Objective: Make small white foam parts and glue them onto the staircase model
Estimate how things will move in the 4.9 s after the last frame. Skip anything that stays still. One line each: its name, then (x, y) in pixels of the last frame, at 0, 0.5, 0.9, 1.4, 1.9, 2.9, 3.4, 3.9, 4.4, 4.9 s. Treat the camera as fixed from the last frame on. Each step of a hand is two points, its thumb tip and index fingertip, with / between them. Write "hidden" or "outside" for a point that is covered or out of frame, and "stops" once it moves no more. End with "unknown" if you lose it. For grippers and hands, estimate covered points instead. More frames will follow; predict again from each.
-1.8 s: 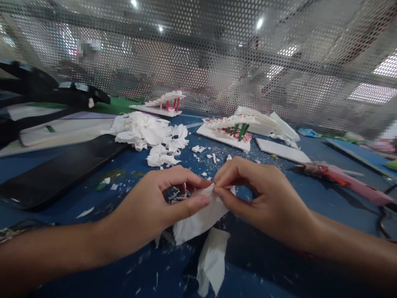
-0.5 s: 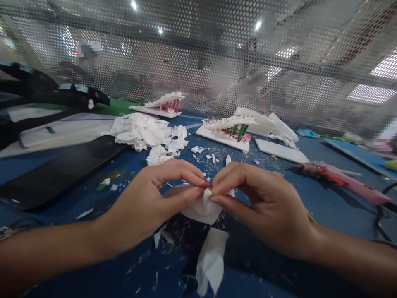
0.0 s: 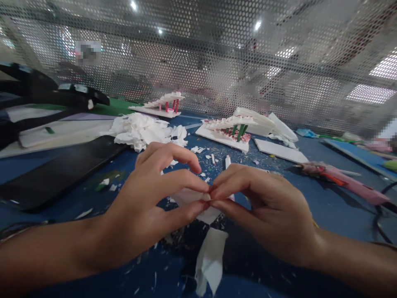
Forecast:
thin white sheet: (202, 204) (206, 213) (214, 212) (214, 227) (216, 228) (257, 251) (262, 256) (248, 241) (248, 245) (257, 254)
left hand: (203, 198)/(207, 197) (199, 191)/(211, 193) (198, 190)/(217, 193) (204, 181)/(206, 175) (225, 199)/(219, 197) (241, 214)/(240, 192) (237, 220)/(242, 205) (232, 205)/(229, 189) (232, 215)/(230, 197) (237, 221)/(234, 202)
right hand: (212, 202)/(215, 206) (230, 200)/(223, 168) (214, 204)/(212, 182) (218, 181)/(221, 190) (224, 206)/(223, 194) (246, 200)/(247, 209) (248, 206)/(254, 216) (244, 220)/(251, 185) (235, 213)/(232, 194) (250, 212)/(232, 195)

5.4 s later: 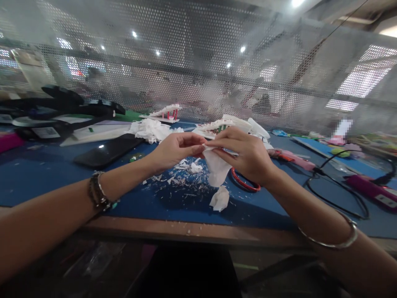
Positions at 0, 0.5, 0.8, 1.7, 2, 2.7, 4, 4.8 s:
thin white sheet: (216, 166) (217, 166) (217, 168) (205, 157) (204, 155) (207, 164) (204, 165) (212, 173)
left hand: (206, 148)/(208, 146) (209, 151)/(208, 147) (210, 153)/(211, 147) (208, 146)/(205, 139) (207, 144)/(207, 143) (206, 145)/(209, 142) (209, 145)/(213, 142) (205, 146)/(206, 148)
right hand: (213, 149)/(204, 150) (210, 148)/(210, 151) (210, 148)/(214, 152) (214, 144)/(214, 145) (215, 145)/(214, 148) (209, 145)/(213, 148) (211, 144)/(213, 149) (211, 149)/(211, 156)

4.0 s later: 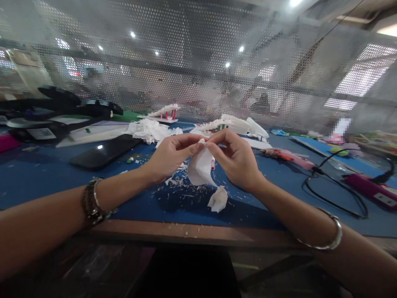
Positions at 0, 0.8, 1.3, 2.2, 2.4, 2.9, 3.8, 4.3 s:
thin white sheet: (201, 166) (210, 173) (215, 175) (210, 170) (210, 172) (216, 173) (205, 175) (203, 164)
left hand: (206, 145)/(211, 142) (202, 146)/(203, 148) (203, 146)/(202, 147) (205, 155)/(202, 153) (205, 154)/(204, 153) (204, 157)/(203, 155) (207, 158)/(209, 140) (205, 149)/(205, 143)
right hand: (208, 144)/(211, 149) (208, 149)/(208, 156) (206, 142)/(210, 148) (205, 154)/(201, 153) (207, 153)/(200, 156) (207, 156)/(207, 159) (204, 150)/(210, 154) (206, 148)/(209, 147)

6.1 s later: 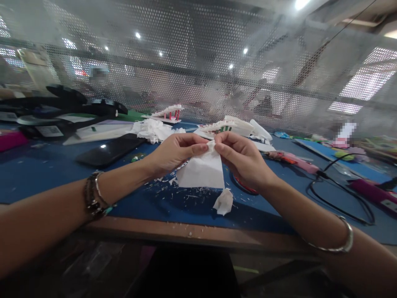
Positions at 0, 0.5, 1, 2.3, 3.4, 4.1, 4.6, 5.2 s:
thin white sheet: (202, 168) (210, 168) (202, 162) (205, 170) (206, 151) (212, 152) (205, 151) (212, 171)
left hand: (212, 149)/(208, 150) (207, 154)/(210, 154) (204, 145)/(207, 146) (207, 150)/(206, 154) (198, 133)/(198, 137) (200, 135)/(200, 139) (196, 132)/(196, 136) (209, 150)/(210, 154)
right hand: (214, 144)/(218, 150) (212, 150)/(214, 153) (218, 156)/(214, 150) (206, 155)/(205, 150) (203, 153)/(195, 158) (200, 167)/(201, 160) (213, 154)/(207, 151) (208, 150)/(205, 149)

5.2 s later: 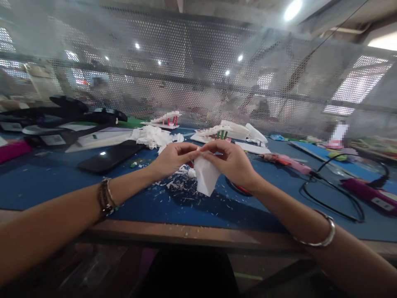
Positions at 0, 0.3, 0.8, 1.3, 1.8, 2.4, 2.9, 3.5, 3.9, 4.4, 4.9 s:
left hand: (203, 154)/(204, 158) (203, 155)/(205, 159) (203, 159)/(207, 163) (205, 156)/(209, 159) (202, 156)/(204, 160) (203, 159)/(205, 163) (204, 159)/(208, 164) (201, 157)/(209, 158) (201, 157)/(206, 160) (200, 153)/(206, 148) (203, 157)/(208, 158)
right hand: (202, 153)/(199, 153) (206, 156)/(196, 155) (205, 155)/(203, 159) (207, 152)/(205, 155) (207, 156)/(201, 153) (205, 153)/(204, 158) (204, 156)/(203, 159) (203, 154)/(204, 156) stops

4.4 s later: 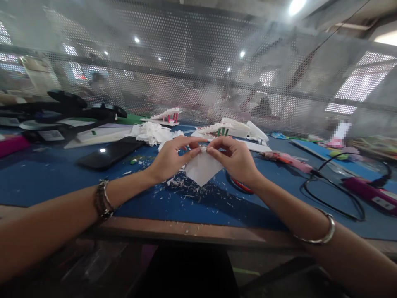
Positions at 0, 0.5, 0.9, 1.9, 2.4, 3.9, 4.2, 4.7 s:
thin white sheet: (203, 167) (209, 171) (205, 168) (207, 171) (209, 171) (202, 159) stops
left hand: (201, 150)/(207, 145) (204, 154)/(209, 155) (206, 154)/(208, 150) (203, 156)/(207, 158) (204, 158)/(209, 157) (201, 150)/(205, 146) (201, 152)/(207, 152) (204, 155)/(209, 150)
right hand: (207, 149)/(207, 152) (206, 149)/(207, 152) (206, 152)/(205, 153) (208, 157)/(200, 157) (206, 155)/(206, 157) stops

